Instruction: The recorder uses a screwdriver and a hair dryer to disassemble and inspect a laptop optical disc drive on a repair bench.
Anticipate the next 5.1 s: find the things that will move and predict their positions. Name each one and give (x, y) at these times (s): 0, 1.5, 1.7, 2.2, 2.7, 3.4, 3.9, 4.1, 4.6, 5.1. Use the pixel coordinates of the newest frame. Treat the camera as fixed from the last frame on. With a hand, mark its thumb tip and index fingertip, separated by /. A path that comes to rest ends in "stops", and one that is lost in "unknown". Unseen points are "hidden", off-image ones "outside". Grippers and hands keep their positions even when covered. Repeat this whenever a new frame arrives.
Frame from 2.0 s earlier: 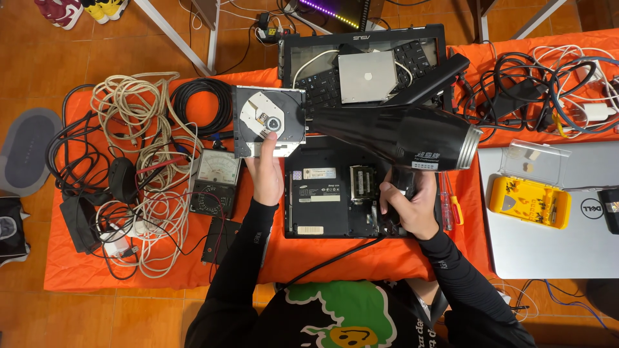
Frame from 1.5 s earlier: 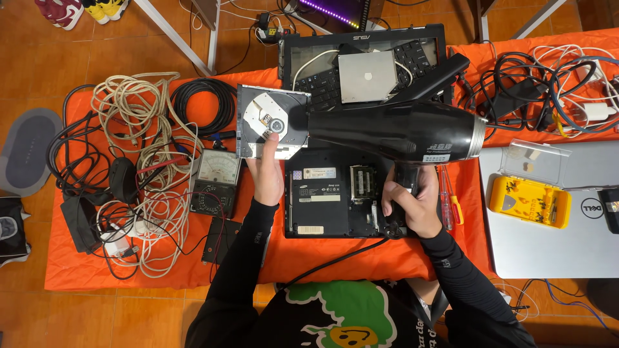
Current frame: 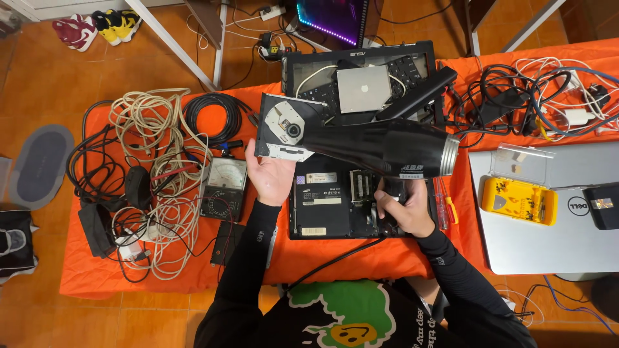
laptop optical disc drive: (288, 128) (293, 126) (292, 127) (296, 127) (297, 128) (304, 131) (308, 133) stops
black hair dryer: (389, 149) (387, 155) (389, 155) (394, 151) (398, 148) (401, 145) (404, 143) (409, 142) (420, 135) (418, 135)
left hand: (249, 141)/(278, 120) (253, 143)/(281, 122) (254, 143)/(279, 122) (257, 145)/(282, 124) (258, 145)/(284, 125) (265, 147)/(291, 130) (270, 148)/(293, 132) (270, 148)/(294, 133) (272, 149)/(296, 135) (273, 148)/(299, 135)
right hand: (379, 194)/(385, 170) (378, 199)/(380, 176) (378, 198)/(379, 180) (379, 195)/(382, 192) (382, 193)/(387, 178) (386, 190)/(394, 169) (387, 187)/(395, 165) (389, 186)/(396, 167) (397, 179)/(409, 153) (396, 180)/(408, 151)

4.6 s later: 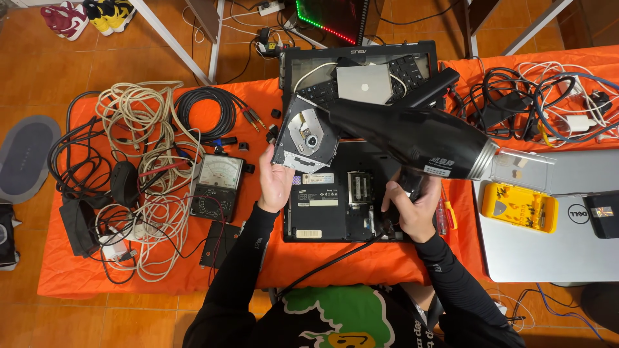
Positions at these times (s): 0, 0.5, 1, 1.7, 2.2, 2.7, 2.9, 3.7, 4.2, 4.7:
left hand: (266, 149)/(292, 136) (268, 149)/(295, 136) (264, 146)/(295, 130) (259, 149)/(290, 131) (307, 167)/(314, 158) (308, 168)/(314, 157) (309, 171)/(312, 172) (292, 163)/(309, 145) (258, 147)/(299, 132) (264, 149)/(297, 133)
right hand: (393, 185)/(407, 159) (393, 185)/(405, 157) (391, 185)/(400, 159) (391, 186)/(401, 159) (391, 186)/(401, 159) (390, 187)/(400, 159) (391, 186)/(400, 159) (390, 186)/(403, 164) (390, 187)/(399, 168) (390, 187)/(398, 168)

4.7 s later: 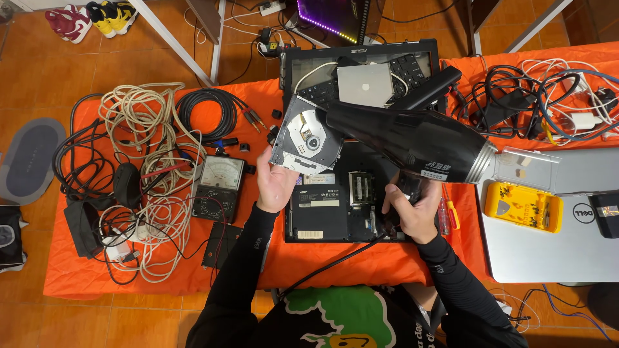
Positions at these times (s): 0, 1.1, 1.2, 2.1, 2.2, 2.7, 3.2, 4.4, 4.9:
laptop optical disc drive: (308, 136) (308, 137) (308, 137) (288, 129) (287, 129) (285, 129) (284, 128) (280, 126) (278, 127)
black hair dryer: (417, 142) (416, 142) (416, 142) (410, 139) (408, 139) (403, 142) (402, 143) (393, 147) (392, 148)
left hand: (265, 148)/(298, 132) (269, 149)/(300, 134) (269, 149)/(299, 134) (245, 149)/(270, 127) (244, 149)/(269, 126) (242, 150)/(266, 126) (242, 150)/(265, 126) (240, 149)/(261, 124) (240, 149)/(260, 123)
right hand: (392, 187)/(400, 167) (392, 187)/(398, 170) (392, 188)/(398, 169) (390, 185)/(403, 164) (388, 186)/(401, 166) (386, 188)/(398, 164) (385, 189)/(395, 166) (381, 193)/(392, 170) (381, 193)/(391, 171)

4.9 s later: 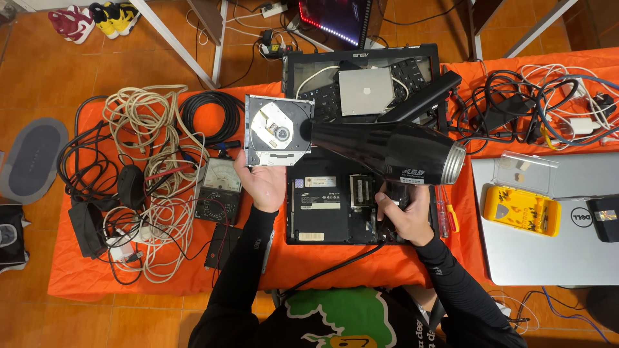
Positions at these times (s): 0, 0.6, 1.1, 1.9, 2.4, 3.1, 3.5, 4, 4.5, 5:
laptop optical disc drive: (279, 130) (280, 130) (279, 129) (281, 130) (287, 130) (298, 135) (302, 138) (308, 143) stops
black hair dryer: (392, 152) (386, 160) (380, 164) (382, 164) (386, 160) (402, 155) (407, 152) (418, 147) stops
left hand: (240, 152)/(260, 127) (241, 153)/(264, 128) (243, 151)/(270, 125) (244, 150)/(279, 126) (254, 151)/(282, 129) (270, 153)/(301, 141) (276, 155)/(304, 140) (282, 158)/(310, 141) stops
right hand: (381, 196)/(391, 175) (377, 202)/(379, 188) (372, 209)/(374, 204) (373, 209)/(375, 205) (375, 206)/(378, 186) (384, 202)/(387, 179) (388, 198)/(391, 172) (394, 194)/(399, 166) stops

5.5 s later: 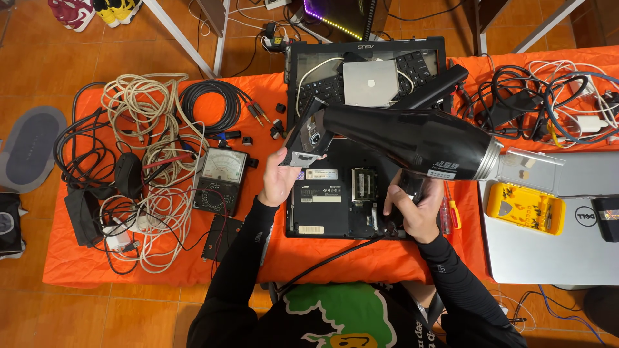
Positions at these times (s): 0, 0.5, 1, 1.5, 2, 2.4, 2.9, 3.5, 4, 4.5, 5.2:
laptop optical disc drive: (309, 134) (305, 132) (297, 125) (295, 125) (295, 125) (295, 124) (294, 122) (294, 123) (291, 121) (284, 122) (284, 121)
black hair dryer: (421, 141) (412, 143) (397, 146) (394, 148) (394, 148) (393, 151) (396, 149) (397, 151) (397, 145) (382, 148) (384, 155)
left hand: (281, 148)/(312, 134) (277, 146)/(309, 134) (261, 143)/(294, 125) (259, 143)/(290, 123) (260, 143)/(290, 121) (260, 142)/(289, 123) (258, 141)/(287, 120) (258, 141)/(287, 121) (251, 145)/(283, 117) (246, 141)/(274, 115) (246, 139)/(276, 113)
right hand: (394, 187)/(401, 161) (389, 188)/(395, 165) (381, 191)/(391, 169) (379, 192)/(388, 172) (380, 193)/(391, 169) (379, 196)/(386, 180) (380, 195)/(386, 178) (383, 197)/(389, 175) (387, 193)/(394, 169) (374, 196)/(384, 164) (373, 202)/(378, 180)

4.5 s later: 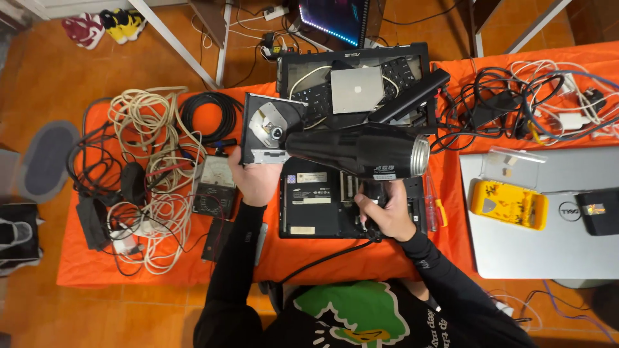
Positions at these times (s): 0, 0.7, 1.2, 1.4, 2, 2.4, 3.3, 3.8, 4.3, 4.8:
laptop optical disc drive: (273, 130) (271, 129) (273, 130) (267, 130) (287, 136) (266, 129) (131, 182) (126, 186) (122, 168) (141, 162)
black hair dryer: (366, 152) (364, 159) (369, 154) (372, 152) (404, 137) (383, 131) (238, 64) (245, 82) (241, 89) (232, 86)
left hand: (236, 149)/(263, 123) (234, 147)/(263, 122) (236, 152)/(263, 125) (231, 153)/(257, 123) (243, 151)/(280, 129) (225, 150)/(258, 119) (102, 235)/(106, 178) (101, 237)/(101, 188) (116, 225)/(95, 207) (116, 220)/(129, 172)
right hand: (360, 198)/(368, 167) (359, 204)/(363, 183) (363, 200)/(371, 174) (367, 198)/(376, 172) (385, 184)/(400, 152) (370, 178)/(378, 152) (251, 89)/(255, 94) (254, 100)/(268, 105) (261, 102)/(270, 97) (264, 107)/(263, 86)

